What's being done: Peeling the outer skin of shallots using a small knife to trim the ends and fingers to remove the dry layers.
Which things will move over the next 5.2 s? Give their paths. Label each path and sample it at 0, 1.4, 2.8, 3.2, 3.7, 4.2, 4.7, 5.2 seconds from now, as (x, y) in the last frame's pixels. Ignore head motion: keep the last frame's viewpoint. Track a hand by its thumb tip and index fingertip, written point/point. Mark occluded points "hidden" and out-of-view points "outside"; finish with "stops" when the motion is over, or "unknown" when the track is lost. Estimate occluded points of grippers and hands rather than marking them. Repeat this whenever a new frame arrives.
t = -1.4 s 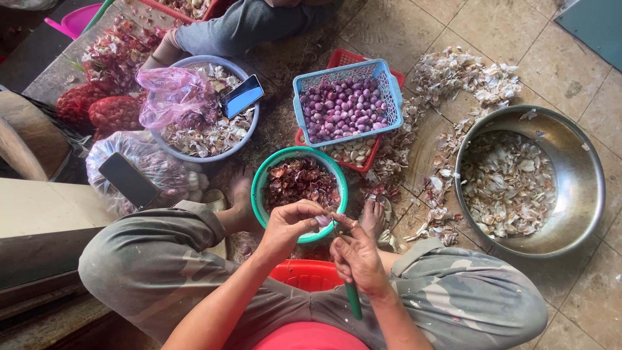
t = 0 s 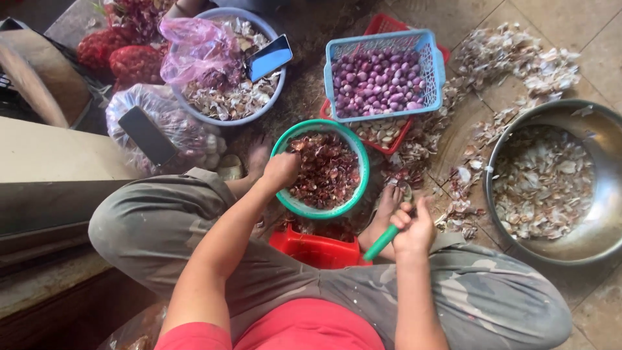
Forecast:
small green-handled knife: (391, 232) (352, 256) stops
left hand: (298, 170)/(297, 166) (335, 207)/(332, 196) (336, 206)/(335, 190) (340, 210)/(339, 199) (330, 202)/(335, 187) (328, 192)/(336, 184) (332, 195)/(336, 190) (333, 200)/(334, 194)
right hand: (429, 203)/(430, 201) (341, 221)/(337, 195) (345, 227)/(345, 194) (347, 226)/(344, 203) (366, 212)/(363, 190) (354, 221)/(354, 188) (344, 226)/(348, 191) (355, 221)/(354, 192)

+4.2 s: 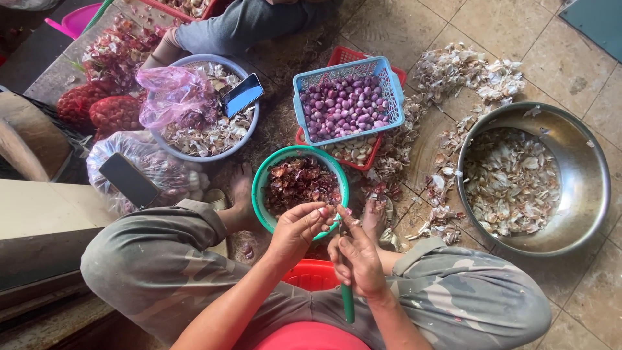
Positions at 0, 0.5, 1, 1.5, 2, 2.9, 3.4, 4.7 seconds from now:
left hand: (315, 213)/(323, 205) (319, 216)/(323, 211) (320, 221)/(320, 215) (322, 222)/(321, 219) (320, 224)/(317, 219) (320, 225)/(322, 210) (320, 225)/(324, 207) (325, 227)/(325, 212)
right hand: (342, 239)/(338, 207) (333, 245)/(333, 210) (342, 239)/(339, 210) (334, 246)/(331, 213) (337, 249)/(333, 214) (341, 244)/(336, 217) (346, 240)/(344, 212) (354, 232)/(350, 207)

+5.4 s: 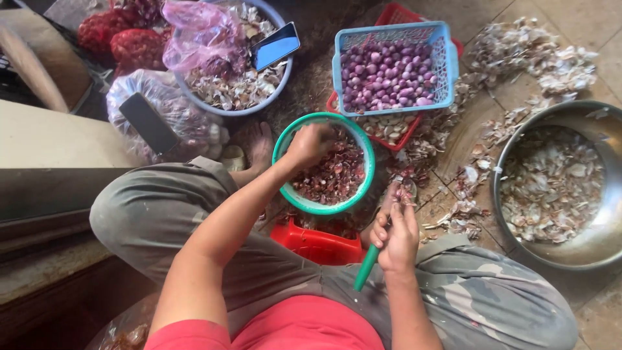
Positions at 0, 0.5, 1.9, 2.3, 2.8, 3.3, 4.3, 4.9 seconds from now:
small green-handled knife: (374, 248) (368, 248) (355, 258) (360, 261) (354, 260) stops
left hand: (334, 145)/(336, 141) (300, 180)/(300, 181) (346, 211)/(346, 200) (344, 205)/(348, 192) (345, 205)/(348, 193) (344, 208)/(347, 199) (339, 201)/(337, 186) (344, 207)/(344, 191)
right hand: (397, 205)/(399, 192) (386, 202)/(386, 191) (351, 226)/(346, 201) (367, 220)/(359, 196) (351, 226)/(352, 192) (348, 225)/(346, 201) (356, 223)/(357, 188) (355, 222)/(353, 194)

